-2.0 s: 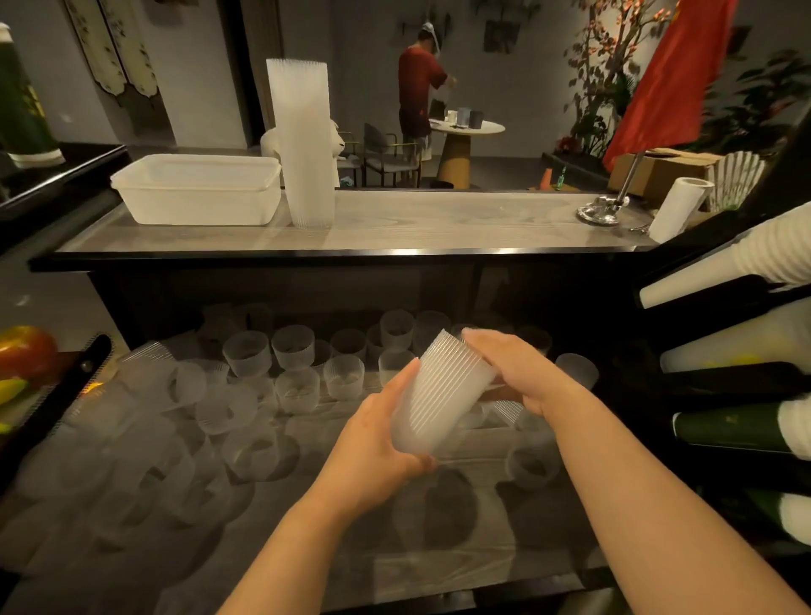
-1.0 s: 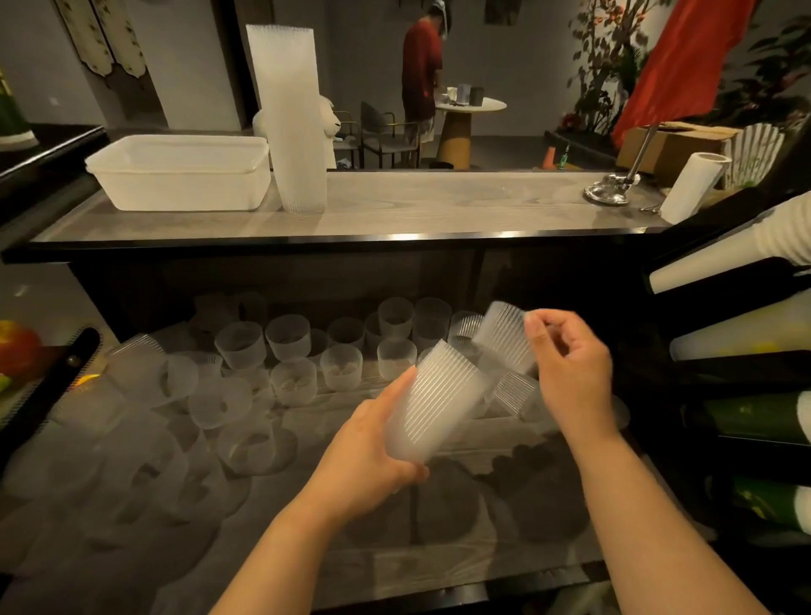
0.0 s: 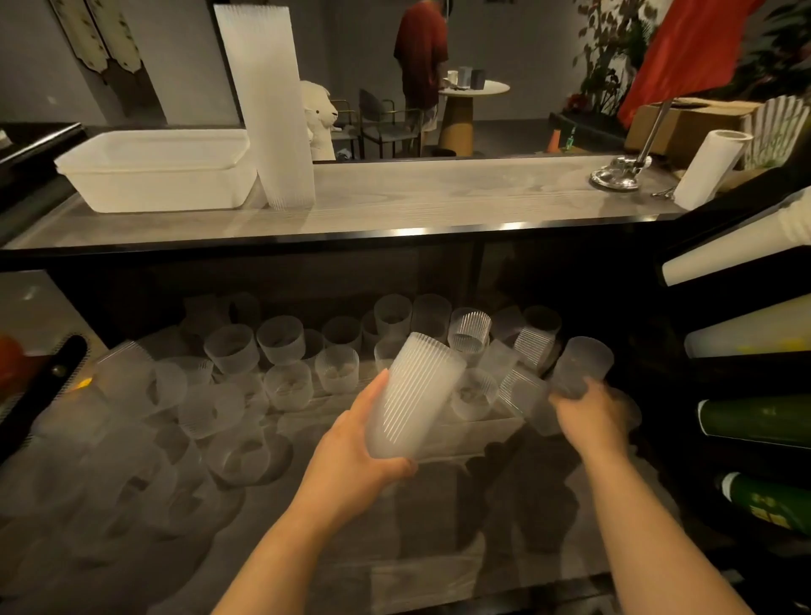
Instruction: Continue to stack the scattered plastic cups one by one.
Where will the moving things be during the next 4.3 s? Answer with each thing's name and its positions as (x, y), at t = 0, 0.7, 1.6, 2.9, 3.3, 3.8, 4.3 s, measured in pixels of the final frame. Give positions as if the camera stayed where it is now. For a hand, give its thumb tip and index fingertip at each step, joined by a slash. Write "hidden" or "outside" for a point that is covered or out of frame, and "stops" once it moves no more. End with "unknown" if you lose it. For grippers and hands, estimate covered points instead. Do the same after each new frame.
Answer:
stack of ribbed plastic cups: (414, 397) (427, 404) (414, 392) (404, 397) (384, 400) (379, 386) (373, 384)
clear ribbed plastic cup: (547, 411) (575, 363) (436, 353) hidden hidden hidden hidden
clear ribbed plastic cup: (520, 391) (520, 391) hidden (465, 327) (436, 316) (403, 338) hidden
left hand: (417, 468)/(387, 368) (426, 474)/(401, 371) (416, 463)/(382, 359) (403, 473)/(375, 368) (390, 483)/(357, 371) (384, 459)/(344, 362) (381, 453)/(336, 357)
right hand: (554, 393)/(584, 382) (593, 359)/(591, 357) (453, 329)/(432, 323) (498, 316)/(487, 294) (472, 306)/(459, 282) (442, 327)/(417, 312) (468, 413)/(465, 398)

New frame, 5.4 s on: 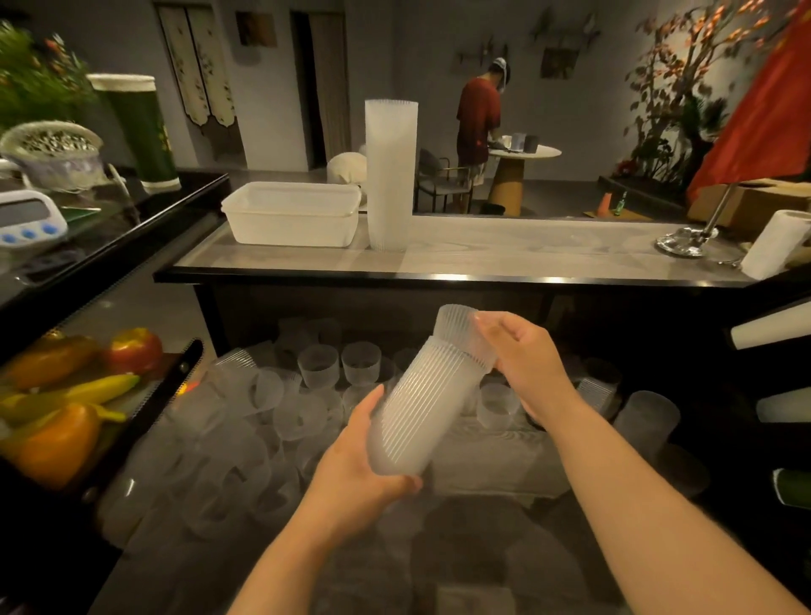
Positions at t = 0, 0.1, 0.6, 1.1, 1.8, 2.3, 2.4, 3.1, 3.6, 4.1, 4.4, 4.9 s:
stack of ribbed plastic cups: (422, 407) (418, 408) (372, 410) (335, 390) (290, 386) (320, 399) (330, 401) (310, 389) (260, 374) (250, 381) (274, 389) (314, 402)
clear ribbed plastic cup: (464, 335) (456, 336) (402, 331) (348, 340) hidden hidden hidden hidden hidden hidden hidden hidden
clear ribbed plastic cup: hidden hidden hidden hidden (332, 466) (392, 334) (387, 316) (312, 335) hidden hidden hidden hidden
clear ribbed plastic cup: hidden hidden hidden hidden hidden hidden hidden hidden hidden hidden (357, 343) (366, 313)
left hand: (423, 484)/(379, 383) (420, 485)/(377, 381) (381, 479)/(343, 390) (349, 457)/(305, 381) (307, 444)/(258, 377) (326, 463)/(287, 387) (333, 467)/(295, 389) (323, 458)/(274, 382) (279, 439)/(221, 373) (269, 450)/(210, 378) (287, 460)/(236, 382) (315, 484)/(277, 391)
right hand: (480, 316)/(467, 314) (469, 314)/(458, 304) (412, 307)/(406, 311) (370, 311)/(357, 318) (335, 478)/(336, 462) (416, 320)/(418, 340) (410, 301)/(411, 310) (331, 317)/(321, 322) (287, 414)/(284, 406) (259, 464)/(269, 442) (354, 337)/(359, 355) (372, 303)/(364, 296)

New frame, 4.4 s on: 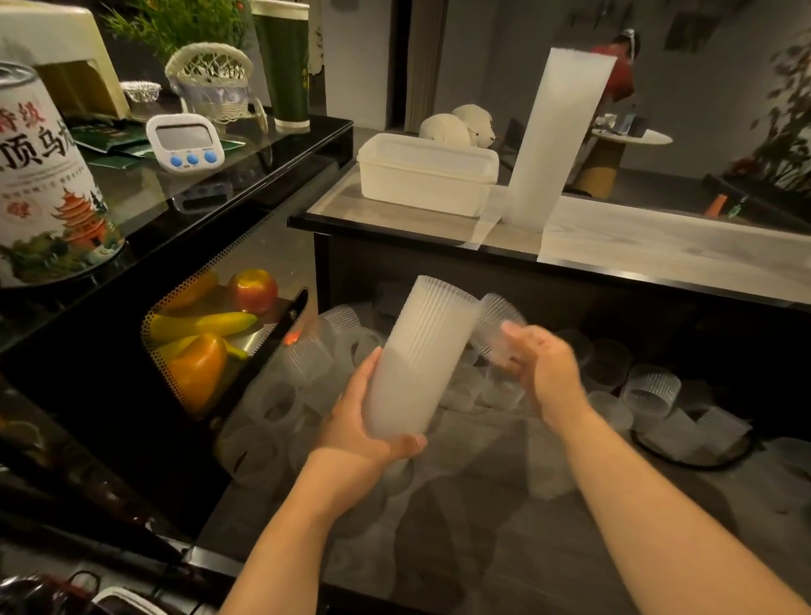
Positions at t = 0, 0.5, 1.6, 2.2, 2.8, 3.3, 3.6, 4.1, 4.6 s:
stack of ribbed plastic cups: (417, 361) (470, 387) (403, 348) (441, 363) (524, 406) (515, 403) (497, 397) (471, 377) (426, 363)
clear ribbed plastic cup: (497, 327) (525, 297) hidden hidden hidden hidden hidden hidden hidden
clear ribbed plastic cup: hidden hidden hidden (485, 390) (584, 320) (569, 311) (548, 307) (506, 287) hidden
left hand: (426, 438)/(378, 346) (463, 473)/(432, 368) (417, 427)/(358, 336) (447, 443)/(392, 347) (515, 498)/(478, 377) (511, 493)/(471, 375) (494, 484)/(455, 371) (480, 463)/(431, 358) (438, 432)/(389, 348)
right hand: (498, 320)/(494, 340) (542, 289)/(521, 278) (386, 481)/(386, 454) (485, 385)/(500, 404) (600, 300)/(589, 296) (584, 296)/(576, 290) (563, 292)/(553, 284) (521, 282)/(510, 273) (499, 278)/(474, 269)

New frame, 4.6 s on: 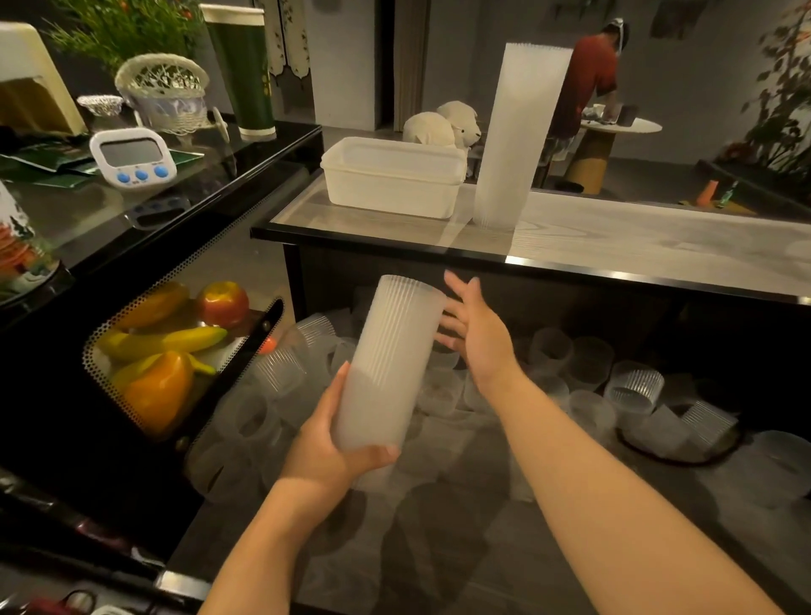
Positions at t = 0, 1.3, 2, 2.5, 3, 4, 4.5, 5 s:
stack of ribbed plastic cups: (388, 374) (399, 377) (408, 374) (389, 359) (389, 376) (409, 390) (375, 372) (370, 380)
clear ribbed plastic cup: hidden (470, 262) (435, 295) hidden hidden hidden hidden hidden
clear ribbed plastic cup: (438, 391) (438, 391) (438, 391) (438, 391) (442, 387) (442, 309) hidden hidden
left hand: (400, 445)/(350, 360) (402, 462)/(366, 362) (414, 464)/(379, 362) (399, 431)/(359, 348) (392, 446)/(357, 362) (414, 478)/(386, 373) (382, 450)/(351, 364) (369, 463)/(344, 368)
right hand: (462, 282)/(439, 273) (487, 249)/(484, 253) (450, 277)/(433, 272) (441, 346)/(436, 341) (442, 378)/(458, 393) (463, 286)/(434, 274) unknown

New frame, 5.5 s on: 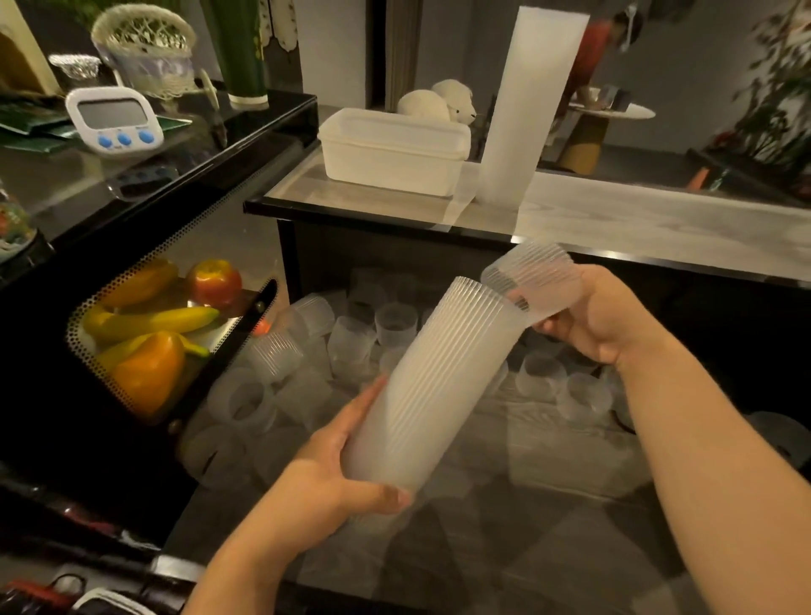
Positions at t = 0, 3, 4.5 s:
stack of ribbed plastic cups: (431, 393) (429, 341) (488, 312)
left hand: (413, 501)/(387, 373) (419, 439)/(390, 319) (466, 405)/(458, 293)
right hand: (540, 277)/(514, 279) (393, 385)/(401, 352) (574, 193)/(534, 197)

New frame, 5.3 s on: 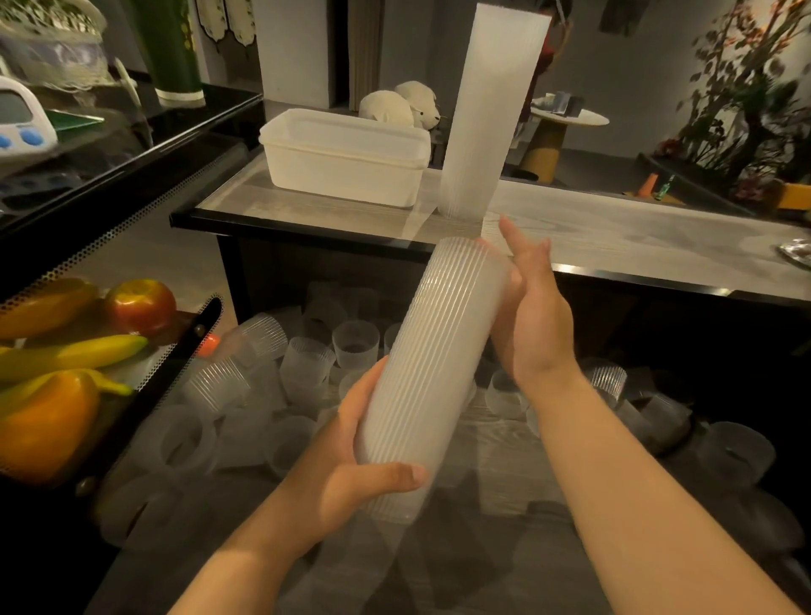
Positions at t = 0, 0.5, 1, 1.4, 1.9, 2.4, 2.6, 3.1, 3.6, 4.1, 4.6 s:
stack of ribbed plastic cups: (430, 374) (403, 356) (385, 374) (409, 400) (429, 417) (427, 427) (428, 428) (424, 422) (409, 413) (404, 417) (434, 444)
clear ribbed plastic cup: (356, 344) (398, 318) (452, 284) (508, 249) (474, 266) (472, 262) (472, 263) (459, 265) hidden hidden hidden
clear ribbed plastic cup: (455, 391) (455, 391) (455, 391) (455, 391) (455, 391) (455, 391) (455, 391) (455, 391) (455, 391) (452, 393) (538, 283)
left hand: (430, 484)/(406, 357) (409, 464)/(374, 348) (395, 482)/(360, 372) (405, 520)/(384, 402) (422, 534)/(401, 412) (421, 551)/(401, 421) (422, 551)/(402, 422) (429, 538)/(401, 416) (420, 537)/(393, 420) (426, 534)/(387, 423) (452, 584)/(413, 447)

